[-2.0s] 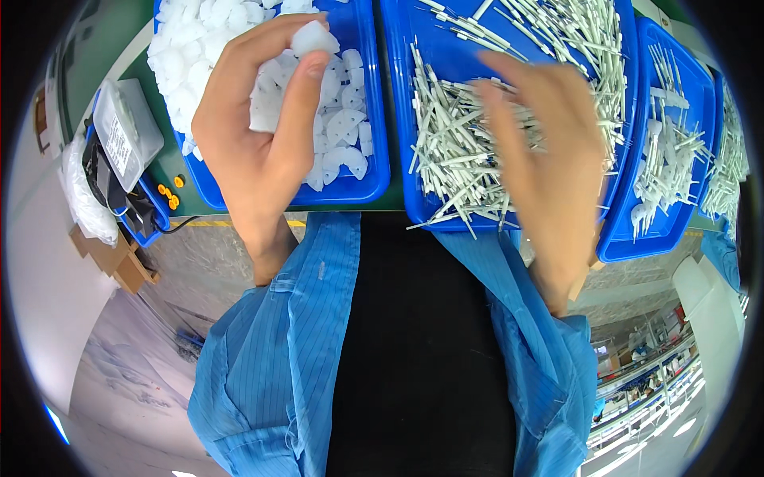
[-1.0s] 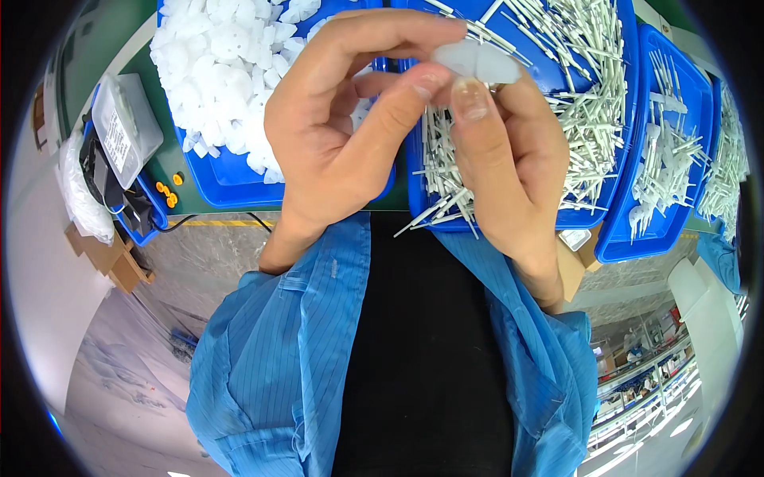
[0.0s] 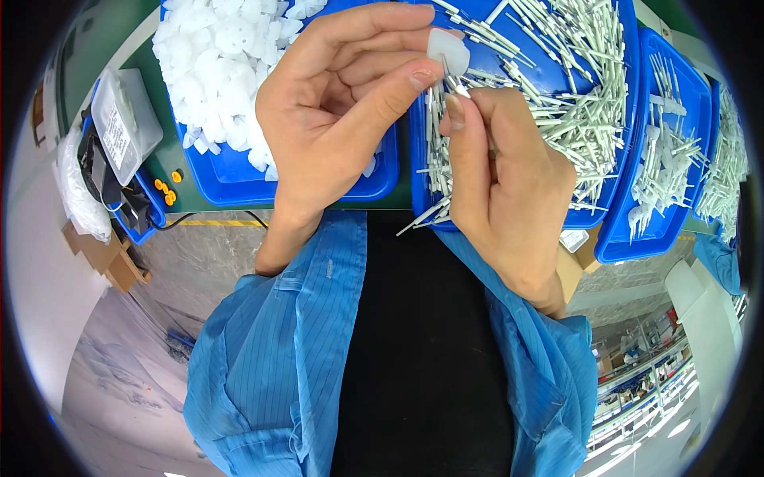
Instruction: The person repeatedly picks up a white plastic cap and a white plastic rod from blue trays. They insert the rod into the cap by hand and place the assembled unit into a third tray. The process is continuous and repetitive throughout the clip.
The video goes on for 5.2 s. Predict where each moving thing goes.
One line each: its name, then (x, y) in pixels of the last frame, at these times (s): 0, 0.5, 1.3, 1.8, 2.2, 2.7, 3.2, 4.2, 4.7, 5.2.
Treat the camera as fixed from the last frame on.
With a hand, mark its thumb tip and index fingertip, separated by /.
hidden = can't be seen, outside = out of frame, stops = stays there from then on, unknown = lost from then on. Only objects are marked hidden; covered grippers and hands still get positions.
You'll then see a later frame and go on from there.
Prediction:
white half-round plastic cap: (448, 51) (437, 60) (424, 80) (442, 135) (444, 116) (449, 94) (399, 57) (416, 49) (418, 55) (425, 56)
white rod with metal tip: (462, 92) (472, 102) (454, 105) (462, 160) (456, 141) (430, 140) (400, 139) (418, 120) (407, 130) (411, 129)
white rod with metal tip: hidden hidden hidden hidden hidden hidden (485, 60) (442, 91) (450, 103) (466, 99)
left hand: (409, 72)/(400, 26) (396, 77)/(381, 40) (384, 117)/(343, 66) (426, 199)/(391, 117) (441, 185)/(414, 90) (452, 147)/(436, 136) (343, 72)/(352, 29) (344, 74)/(360, 33) (357, 75)/(364, 31) (377, 64)/(369, 38)
right hand: (458, 111)/(458, 113) (470, 115)/(466, 135) (455, 126)/(437, 137) (431, 175)/(433, 151) (455, 152)/(456, 114) (475, 82)/(454, 92) (474, 52)/(475, 30) (436, 114)/(432, 108) (455, 116)/(450, 102) (469, 116)/(464, 107)

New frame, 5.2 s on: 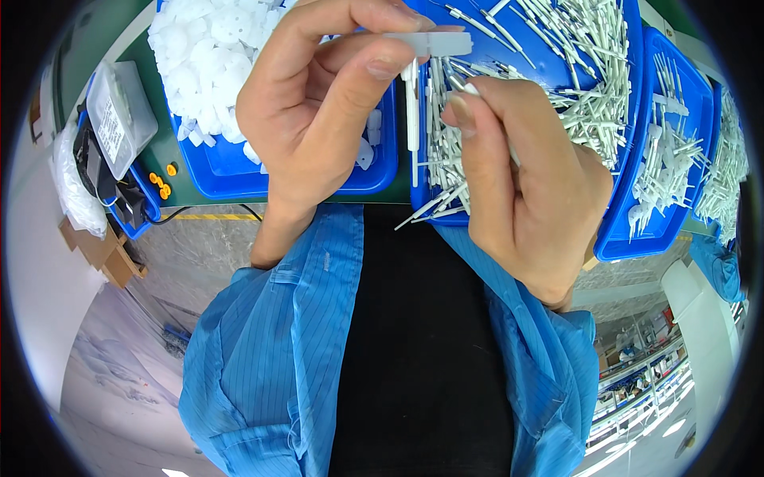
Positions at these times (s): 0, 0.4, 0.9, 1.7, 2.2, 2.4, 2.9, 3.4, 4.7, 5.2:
white half-round plastic cap: (430, 44) (435, 55) (435, 71) (462, 113) (447, 89) (452, 79) (449, 74) (422, 49) (428, 63) (435, 85)
white rod with metal tip: (413, 119) (445, 118) (420, 145) hidden hidden hidden hidden (412, 122) (441, 135) (397, 141)
white rod with metal tip: (472, 91) (464, 74) (464, 89) hidden hidden hidden hidden (447, 115) (452, 137) (416, 151)
white rod with metal tip: hidden hidden hidden hidden (478, 26) (478, 26) (478, 26) (510, 56) (466, 81) (460, 103)
left hand: (379, 51)/(371, 25) (409, 80)/(387, 31) (388, 104)/(364, 46) (465, 157)/(448, 89) (439, 142)/(404, 68) (430, 130)/(401, 73) (417, 99)/(416, 69) (399, 82)/(386, 30) (429, 106)/(401, 42) (423, 132)/(411, 72)
right hand: (474, 108)/(468, 98) (461, 96)/(456, 85) (443, 111)/(439, 97) (453, 139)/(451, 114) (467, 119)/(457, 91) (469, 114)/(455, 86) (469, 56)/(448, 69) (502, 38)/(505, 22) (459, 100)/(450, 86) (447, 119)/(446, 98)

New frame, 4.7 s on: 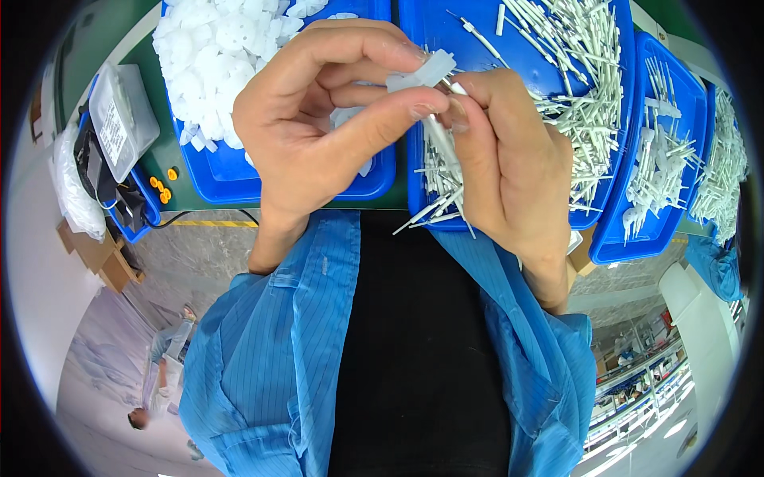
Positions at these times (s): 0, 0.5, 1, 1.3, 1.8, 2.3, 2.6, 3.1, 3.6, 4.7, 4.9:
white half-round plastic cap: (423, 73) (429, 94) (442, 132) (459, 150) (537, 165) hidden hidden hidden hidden hidden hidden
white half-round plastic cap: (343, 17) (343, 17) (343, 17) (343, 17) (343, 17) (343, 17) (341, 26) (381, 22) (403, 34) (406, 56) (410, 75)
white rod with metal tip: (434, 141) (393, 147) hidden hidden hidden hidden hidden hidden hidden hidden hidden
white rod with metal tip: (445, 143) (411, 156) hidden hidden hidden hidden hidden hidden hidden hidden hidden
white rod with metal tip: (458, 89) (453, 110) hidden hidden hidden hidden hidden hidden hidden hidden hidden
white rod with metal tip: (485, 42) (485, 42) (485, 42) (485, 42) (485, 42) (485, 42) (485, 42) (494, 44) (470, 90) (440, 89) (443, 94)
left hand: (423, 113)/(397, 53) (418, 138)/(406, 81) (432, 169)/(431, 114) (436, 170)/(432, 145) (455, 219)/(464, 91) (332, 39)/(328, 8) (347, 32)/(342, 7) (368, 43)/(351, 5) (386, 63)/(367, 24) (402, 96)/(369, 53) (384, 97)/(345, 46)
right hand: (452, 108)/(444, 94) (441, 126)/(440, 106) (448, 147)/(450, 118) (459, 142)/(448, 125) (599, 171)/(555, 128) (717, 217)/(723, 212) (533, 51)/(533, 32) (473, 59)/(473, 46) (442, 90)/(449, 82) (439, 109)/(430, 108) (440, 115)/(428, 121)

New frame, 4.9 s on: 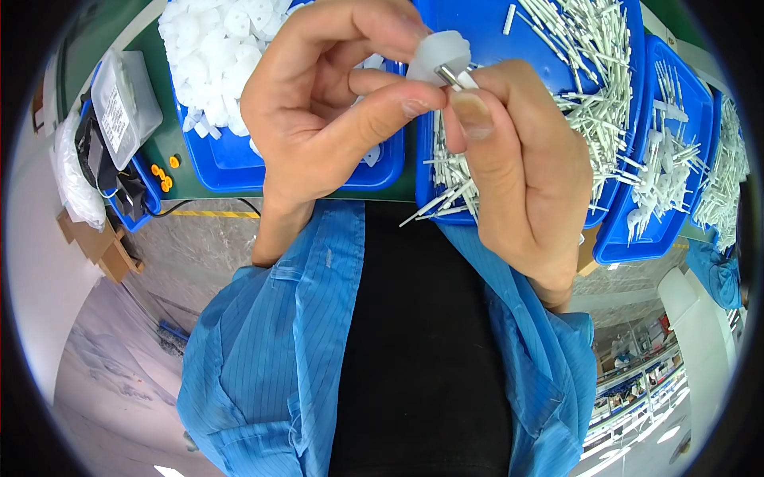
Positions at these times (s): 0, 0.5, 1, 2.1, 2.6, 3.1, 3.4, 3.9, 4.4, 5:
white half-round plastic cap: (439, 57) (451, 90) (452, 98) (464, 128) (450, 117) (384, 25) (380, 9) (411, 13) (428, 23) (452, 51)
white rod with metal tip: (466, 82) (483, 123) (481, 122) hidden hidden (389, 105) (393, 98) (401, 100) (430, 102) (434, 136)
white rod with metal tip: hidden hidden hidden hidden hidden (458, 54) (554, 52) (503, 58) (467, 77) (473, 78)
left hand: (401, 84)/(363, 31) (422, 138)/(373, 52) (374, 138)/(330, 82) (461, 168)/(458, 89) (435, 168)/(453, 144) (335, 38)/(337, 11) (332, 10)/outside (343, 16)/(367, 2) (395, 33)/(389, 9) (415, 98)/(379, 30)
right hand: (460, 104)/(445, 110) (475, 148)/(450, 124) (496, 152)/(440, 136) (445, 148)/(458, 119) (475, 98)/(440, 112) (469, 59)/(482, 58) (547, 33)/(558, 14) (516, 55)/(507, 31) (457, 93)/(463, 96) (466, 94)/(455, 86)

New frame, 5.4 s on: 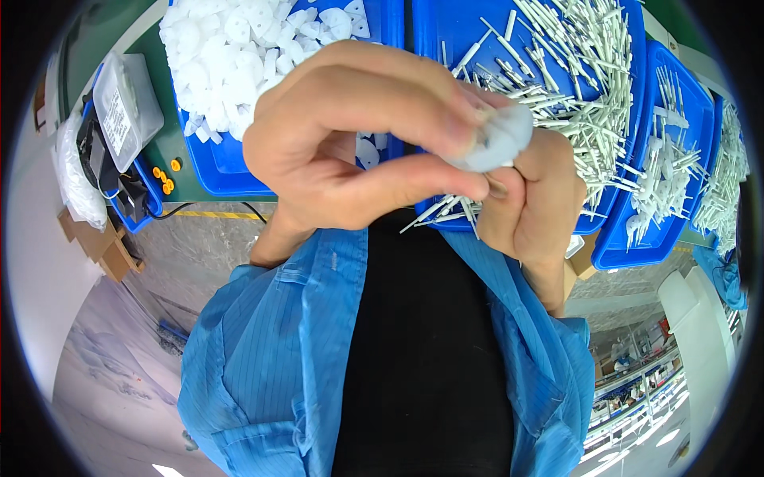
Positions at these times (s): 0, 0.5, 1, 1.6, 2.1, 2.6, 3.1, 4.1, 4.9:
white half-round plastic cap: (495, 138) (485, 125) (421, 65) (422, 33) (424, 71) (454, 116) (455, 122) hidden hidden
white rod with metal tip: (424, 144) (418, 140) (414, 136) (407, 123) (424, 144) (426, 175) hidden hidden hidden
white rod with metal tip: (461, 100) (449, 116) (437, 132) (432, 118) (436, 150) (440, 180) hidden hidden hidden
white rod with metal tip: hidden hidden hidden (475, 81) (460, 90) (479, 130) hidden hidden hidden
white rod with metal tip: hidden hidden hidden hidden hidden hidden hidden (519, 63) (531, 104)
left hand: (466, 200)/(456, 109) (449, 149)/(449, 115) (394, 81)/(379, 40) (362, 47)/(366, 14) (387, 109)/(372, 53) (443, 163)/(413, 93) (431, 138)/(415, 113) (359, 40)/(348, 3) (435, 94)/(417, 27)
right hand: (465, 153)/(470, 133) (480, 133)/(472, 122) (488, 82)/(480, 57) (466, 98)/(462, 93) (455, 108)/(446, 108) (450, 129)/(450, 108) (462, 131)/(450, 89) (540, 89)/(546, 78) (491, 112)/(474, 74)

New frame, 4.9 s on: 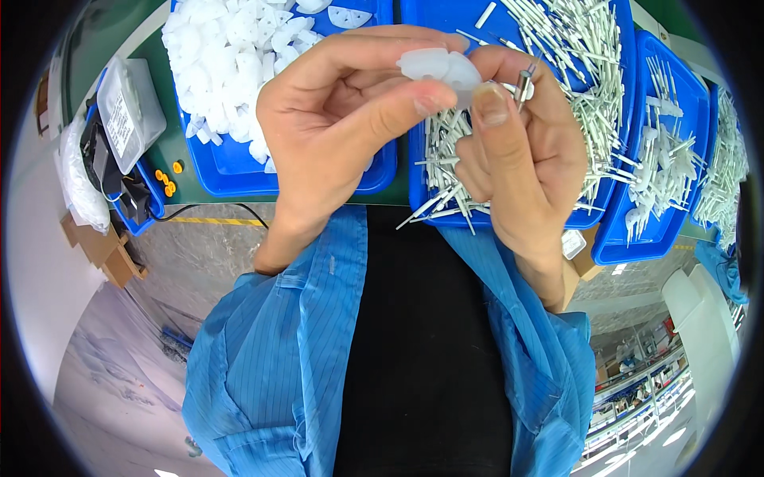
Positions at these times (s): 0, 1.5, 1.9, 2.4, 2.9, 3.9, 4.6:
white half-round plastic cap: (430, 64) (452, 110) (452, 116) (456, 112) (389, 30) (430, 78) (436, 115)
white rod with metal tip: (516, 91) (466, 131) (444, 122) (415, 113) (389, 106) (411, 150) hidden
white rod with metal tip: hidden hidden hidden hidden (513, 75) (456, 99) hidden
left hand: (420, 86)/(400, 23) (424, 126)/(409, 85) (447, 152)/(431, 78) (433, 155)/(453, 133) (333, 41)/(365, 4) (388, 124)/(360, 61) (420, 167)/(419, 86)
right hand: (476, 101)/(458, 66) (442, 141)/(451, 126) (464, 136)/(463, 103) (484, 90)/(478, 108) (495, 76)/(491, 62) (436, 115)/(438, 103) (442, 137)/(449, 114)

